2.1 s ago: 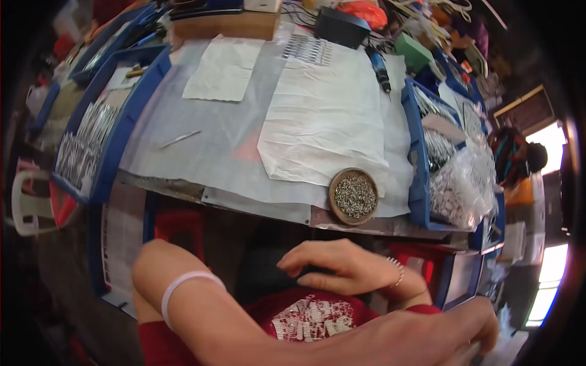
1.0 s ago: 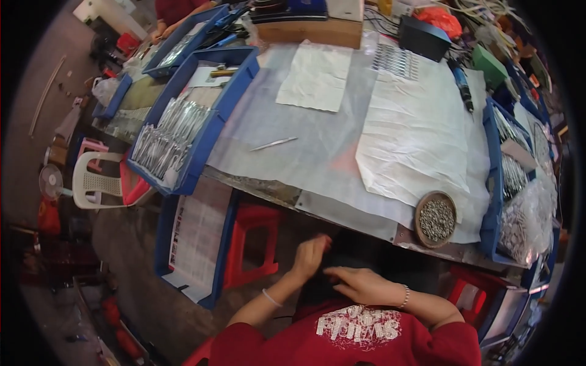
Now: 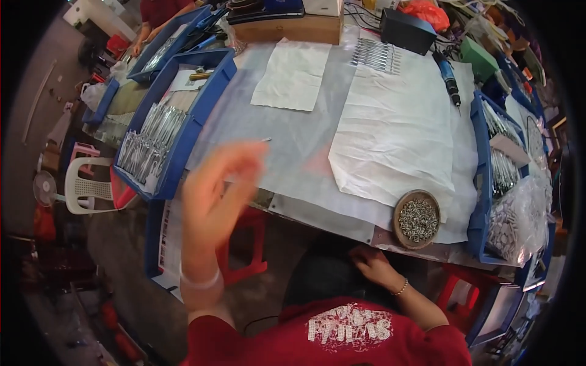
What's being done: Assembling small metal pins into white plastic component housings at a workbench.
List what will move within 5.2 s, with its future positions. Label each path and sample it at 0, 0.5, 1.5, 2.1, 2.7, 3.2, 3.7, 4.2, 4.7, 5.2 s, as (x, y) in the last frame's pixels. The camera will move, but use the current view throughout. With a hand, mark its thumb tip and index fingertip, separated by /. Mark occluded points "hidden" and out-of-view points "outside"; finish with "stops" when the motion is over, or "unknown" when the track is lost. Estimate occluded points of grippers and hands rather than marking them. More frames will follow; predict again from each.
slim silver metal compass leg: (266, 140) (330, 194) (418, 274) (429, 283) (426, 272) (426, 263) (428, 264) (429, 259) (428, 255) (442, 266)
left hand: (246, 192)/(266, 171) (263, 147)/(264, 143) (352, 278)/(348, 282) (368, 297)/(371, 287) (378, 300)/(378, 299) (380, 295)/(380, 295) (379, 296)/(382, 292) (379, 296)/(385, 291) (381, 294)/(384, 289) (385, 292)/(384, 290)
right hand: (356, 260)/(353, 253) (366, 264)/(364, 254) (404, 282)/(398, 266) (396, 283)/(390, 282) (386, 279)/(382, 281) (385, 275)/(381, 277) (384, 274)/(381, 277) (386, 276)/(382, 279) (383, 273)/(380, 275) (397, 272)/(390, 275)

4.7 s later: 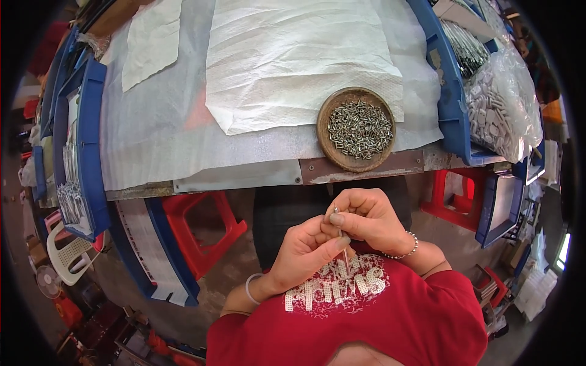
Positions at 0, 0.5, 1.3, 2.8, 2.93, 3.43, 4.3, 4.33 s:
slim silver metal compass leg: (342, 238) (348, 228) (328, 222) (322, 242) (318, 241) (322, 242) (343, 219) (345, 219)
left hand: (343, 242)/(347, 233) (349, 238)/(347, 234) (323, 234)/(324, 228) (318, 234)/(329, 218) (316, 232)/(327, 217) (320, 235)/(332, 219) (335, 228)/(336, 220) (340, 227)/(341, 221)
right hand: (334, 216)/(332, 219) (355, 208)/(348, 213) (521, 90)/(519, 78) (473, 29)/(472, 29) (477, 26)/(476, 30) (474, 14)/(474, 13) (369, 233)/(364, 227) (370, 230)/(365, 225)

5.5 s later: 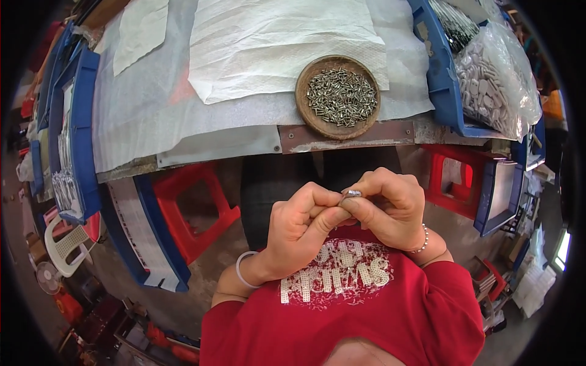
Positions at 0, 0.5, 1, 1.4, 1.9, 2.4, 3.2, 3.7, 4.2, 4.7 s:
slim silver metal compass leg: (349, 194) (350, 204) (348, 198) (334, 213) (335, 214) (339, 216) (345, 215) (351, 210) (369, 219) (376, 212)
silver metal compass leg with screw: (356, 194) (357, 205) (355, 197) (340, 212) (340, 214) (344, 215) (351, 215) (356, 210) (372, 222) (379, 215)
left hand: (342, 210)/(341, 204) (343, 219)/(341, 212) (345, 215)/(339, 210) (341, 204)/(336, 201) (340, 189)/(342, 191) (349, 191)/(348, 193) (358, 192)/(354, 191) (364, 186)/(361, 187) (367, 191)/(378, 213) (372, 185)/(383, 209)
right hand: (347, 203)/(353, 197) (348, 215)/(354, 207) (346, 204)/(352, 199) (336, 177)/(346, 186) (337, 166)/(347, 176) (345, 165)/(352, 176) (356, 165)/(360, 176) (364, 160)/(367, 171) (443, 236)/(455, 218) unknown

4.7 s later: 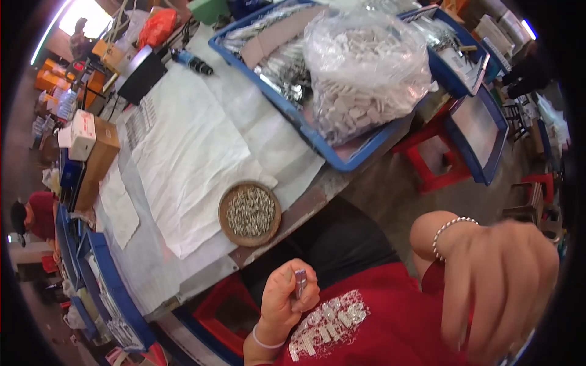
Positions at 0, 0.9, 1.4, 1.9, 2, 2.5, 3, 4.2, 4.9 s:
slim silver metal compass leg: (299, 284) (303, 275) (307, 279) (309, 282) (309, 280) (312, 278) (313, 268) hidden (288, 292)
silver metal compass leg with screw: (303, 285) (308, 275) (312, 280) (313, 283) (313, 282) (316, 279) (316, 265) hidden (291, 290)
white plastic housing with stem: hidden hidden hidden hidden hidden hidden (333, 229) (283, 272) (274, 279)
left hand: (282, 270)/(308, 277) (295, 261)/(314, 268) (302, 266)/(321, 273) (304, 268)/(321, 274) (305, 268)/(321, 274) (307, 265)/(325, 271) (306, 270)/(318, 266) (284, 280)/(288, 271) (274, 273)/(297, 274)
right hand: (525, 287)/(510, 308) (407, 94)/(401, 81) (427, 69)/(422, 62) (407, 61)/(403, 56) (407, 62)/(403, 56) (407, 62)/(404, 58) (347, 230)/(336, 215) (286, 278)/(272, 258) (229, 242)/(235, 252)

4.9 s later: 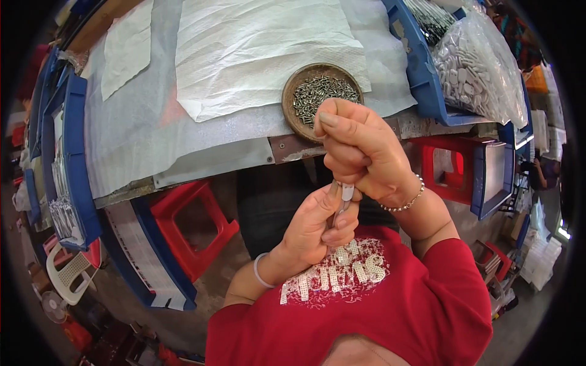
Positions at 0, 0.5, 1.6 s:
slim silver metal compass leg: (338, 216) (334, 217) (312, 187)
silver metal compass leg with screw: (342, 214) (340, 213) (319, 185)
white plastic housing with stem: (347, 191) (343, 186) (313, 153)
left hand: (332, 185)/(358, 197) (325, 178)/(351, 193) (291, 154)/(330, 164)
right hand: (330, 113)/(326, 131) (316, 105)/(314, 123) (366, 78)/(362, 69)

